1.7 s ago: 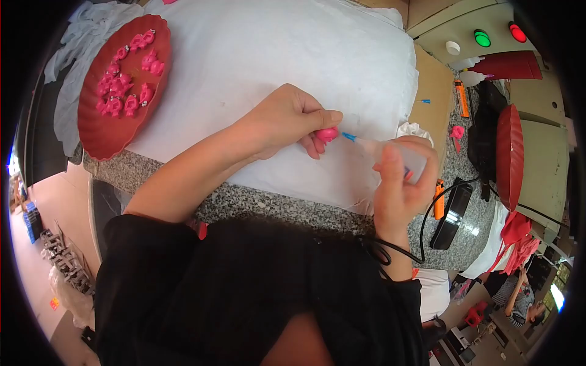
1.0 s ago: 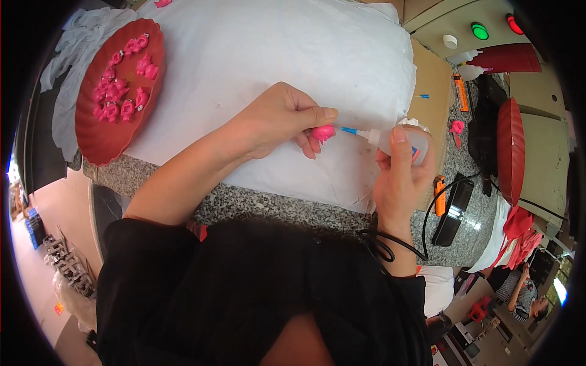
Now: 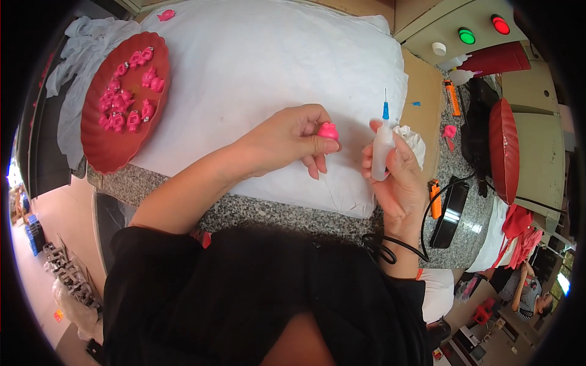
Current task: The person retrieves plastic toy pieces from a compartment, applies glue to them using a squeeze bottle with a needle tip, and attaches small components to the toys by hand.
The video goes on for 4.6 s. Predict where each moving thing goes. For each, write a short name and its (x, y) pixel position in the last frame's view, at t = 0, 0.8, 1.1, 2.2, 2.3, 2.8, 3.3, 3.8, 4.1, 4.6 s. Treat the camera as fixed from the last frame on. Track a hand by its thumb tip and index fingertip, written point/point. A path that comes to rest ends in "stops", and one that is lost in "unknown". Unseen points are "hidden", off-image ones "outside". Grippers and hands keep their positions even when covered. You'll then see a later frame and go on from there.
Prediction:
glue squeeze bottle with blue needle tip: (382, 149) (365, 168) (364, 169) (360, 158) stops
pink plastic toy: (328, 134) (334, 150) (337, 148) (333, 148) (333, 148) (332, 149) (331, 152) (333, 148) (331, 150) (329, 153)
left hand: (335, 143)/(330, 139) (340, 161)/(344, 153) (340, 159)/(350, 146) (338, 151)/(352, 146) (337, 150)/(353, 145) (336, 144)/(349, 147) (333, 142)/(348, 146) (335, 142)/(333, 149) (331, 142)/(329, 148) (330, 143)/(327, 149)
right hand: (394, 149)/(377, 130) (354, 145)/(345, 157) (357, 144)/(349, 159) (346, 148)/(336, 151) (345, 148)/(336, 152) (344, 148)/(335, 147) (345, 148)/(337, 149) (347, 145)/(339, 147) (344, 148)/(336, 147) (342, 149)/(336, 151)

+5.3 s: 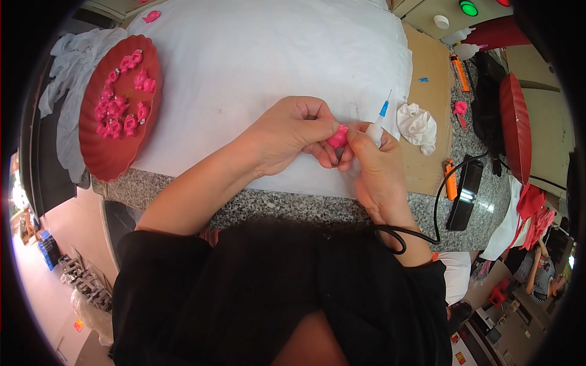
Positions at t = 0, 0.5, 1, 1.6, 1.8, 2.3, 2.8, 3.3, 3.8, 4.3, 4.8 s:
glue squeeze bottle with blue needle tip: (374, 135) (374, 135) (374, 143) (373, 145) (375, 145) (371, 145) (378, 149) (396, 140) (406, 134) (381, 144) (376, 148)
pink plastic toy: (338, 137) (339, 137) (344, 126) (343, 128) (344, 127) (336, 112) (138, 85) (139, 92) (140, 99) stops
pink plastic toy: hidden hidden hidden hidden hidden hidden hidden hidden (369, 92) (352, 126) (351, 133)
left hand: (337, 125)/(333, 133) (337, 125)/(332, 134) (348, 132)/(346, 129) (346, 132)/(345, 131) (349, 135)/(346, 128) (337, 121)/(337, 109) (139, 78)/(133, 63) outside (362, 73)/(371, 78) (342, 104)/(354, 123) (352, 114)/(353, 140)
right hand: (351, 130)/(343, 133) (352, 129)/(344, 132) (364, 121)/(355, 131) (360, 124)/(352, 128) (363, 124)/(353, 127) (363, 125)/(351, 126) (369, 128)/(358, 129) (383, 124)/(375, 123) (377, 125)/(383, 106) (348, 139)/(358, 119) (345, 144)/(353, 127)

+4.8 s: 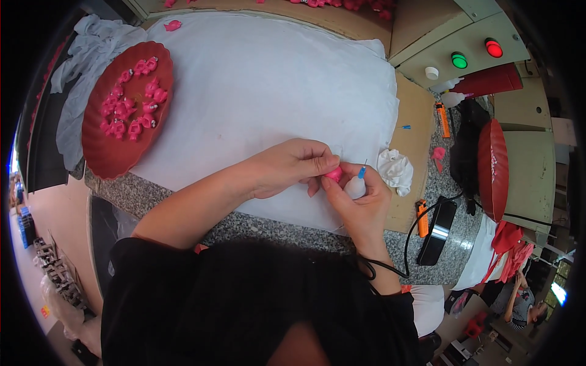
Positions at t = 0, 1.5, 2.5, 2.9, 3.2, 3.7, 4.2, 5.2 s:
glue squeeze bottle with blue needle tip: (354, 188) (349, 185) (365, 176) (358, 178) (363, 178) (375, 181) (359, 179) (362, 188)
pink plastic toy: (333, 173) (324, 170) (308, 132) (151, 84) hidden hidden hidden hidden
pink plastic toy: hidden hidden hidden hidden hidden (360, 36) (328, 162) (339, 172)
left hand: (337, 156)/(334, 179) (328, 149)/(334, 169) (306, 134)/(304, 134) (158, 76)/(149, 72) (327, 6)/outside (358, 45)/(353, 33) (325, 170)/(328, 154) (274, 5)/outside
right hand: (327, 182)/(337, 167) (319, 180)/(330, 167) (340, 169)/(337, 160) (335, 173)/(333, 166) (340, 170)/(338, 165) (354, 169)/(353, 160) (332, 172)/(337, 156) (334, 181)/(342, 171)

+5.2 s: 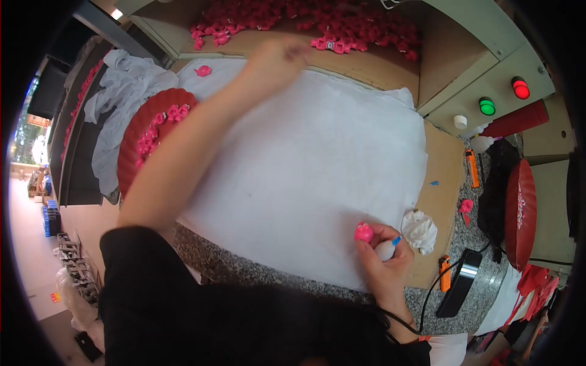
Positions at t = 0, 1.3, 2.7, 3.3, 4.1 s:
glue squeeze bottle with blue needle tip: (385, 250) (402, 250) (397, 251) (396, 251) (380, 238)
pink plastic toy: (363, 233) (381, 241) (375, 238) (375, 237) (364, 221)
left hand: (298, 55)/(300, 48) outside (364, 62)/(355, 28) (354, 9)/outside (403, 65)/(404, 48)
right hand: (358, 243)/(366, 232) (377, 250)/(382, 238) (368, 248)/(378, 234) (367, 246)/(378, 230) (363, 231)/(367, 219)

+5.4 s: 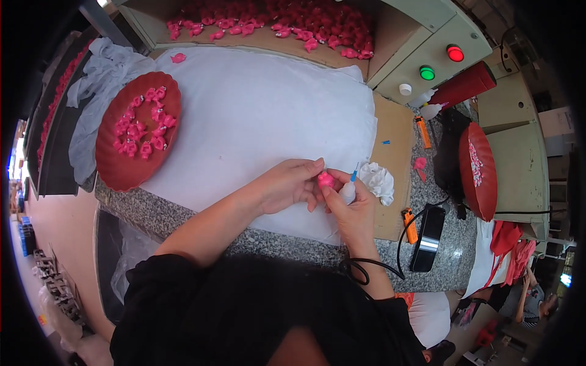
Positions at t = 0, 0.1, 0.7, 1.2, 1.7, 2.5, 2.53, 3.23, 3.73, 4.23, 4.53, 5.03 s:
glue squeeze bottle with blue needle tip: (347, 192) (350, 194) (346, 194) (343, 195) (342, 194) (375, 178) (376, 177) (372, 193) (343, 210) (368, 187) (365, 192) (351, 205)
pink plastic toy: (325, 180) (326, 182) (324, 181) (321, 182) (320, 183) (314, 177) (314, 177) (313, 177) (314, 179) (312, 177) (312, 177) (314, 182)
left hand: (321, 159)/(336, 180) (322, 160)/(333, 181) (322, 164)/(327, 181) (325, 166)/(326, 184) (325, 167)/(328, 184) (321, 159)/(318, 177) (321, 159)/(318, 177) (321, 160)/(318, 178) (324, 165)/(319, 180) (321, 159)/(315, 177) (321, 159)/(315, 179) (325, 168)/(317, 184)
right hand: (326, 187)/(329, 173) (327, 189)/(329, 173) (323, 190)/(328, 176) (319, 192)/(327, 178) (318, 192)/(327, 179) (381, 177)/(374, 167) (383, 176)/(376, 166) (362, 186)/(374, 181) (332, 204)/(346, 198) (364, 179)/(367, 180) (357, 184)/(367, 183) (335, 198)/(354, 190)

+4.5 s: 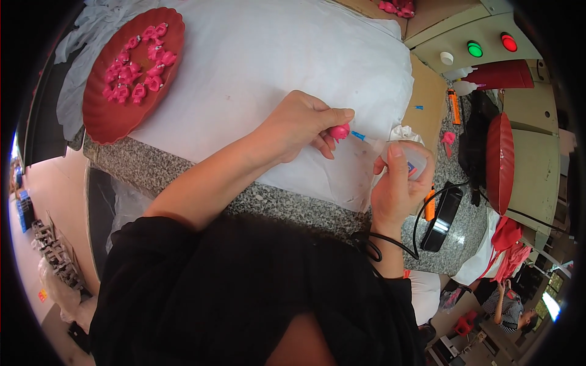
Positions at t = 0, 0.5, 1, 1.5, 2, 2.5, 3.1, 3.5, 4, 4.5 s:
glue squeeze bottle with blue needle tip: (400, 157) (387, 171) (406, 148) (382, 166) (375, 165) (370, 164) (375, 151) (378, 148) (377, 150) (347, 128)
pink plastic toy: (340, 131) (341, 136) (346, 125) (353, 137) (351, 140) (350, 141) (352, 141) (351, 142) (349, 143) hidden
left hand: (353, 111)/(342, 133) (357, 122)/(343, 140) (351, 136)/(347, 129) (358, 145)/(362, 133) (357, 147)/(362, 134) (356, 152)/(360, 141) (352, 136)/(361, 135) (351, 138)/(358, 137) (347, 139)/(357, 140) (324, 116)/(328, 113)
right hand: (394, 147)/(402, 147) (368, 159)/(394, 154) (405, 147)/(403, 132) (381, 139)/(370, 145) (370, 138)/(360, 146) (364, 140)/(352, 143) (360, 142)/(356, 141) (358, 143)/(355, 141) (348, 142)/(346, 144) (342, 131)/(335, 124)

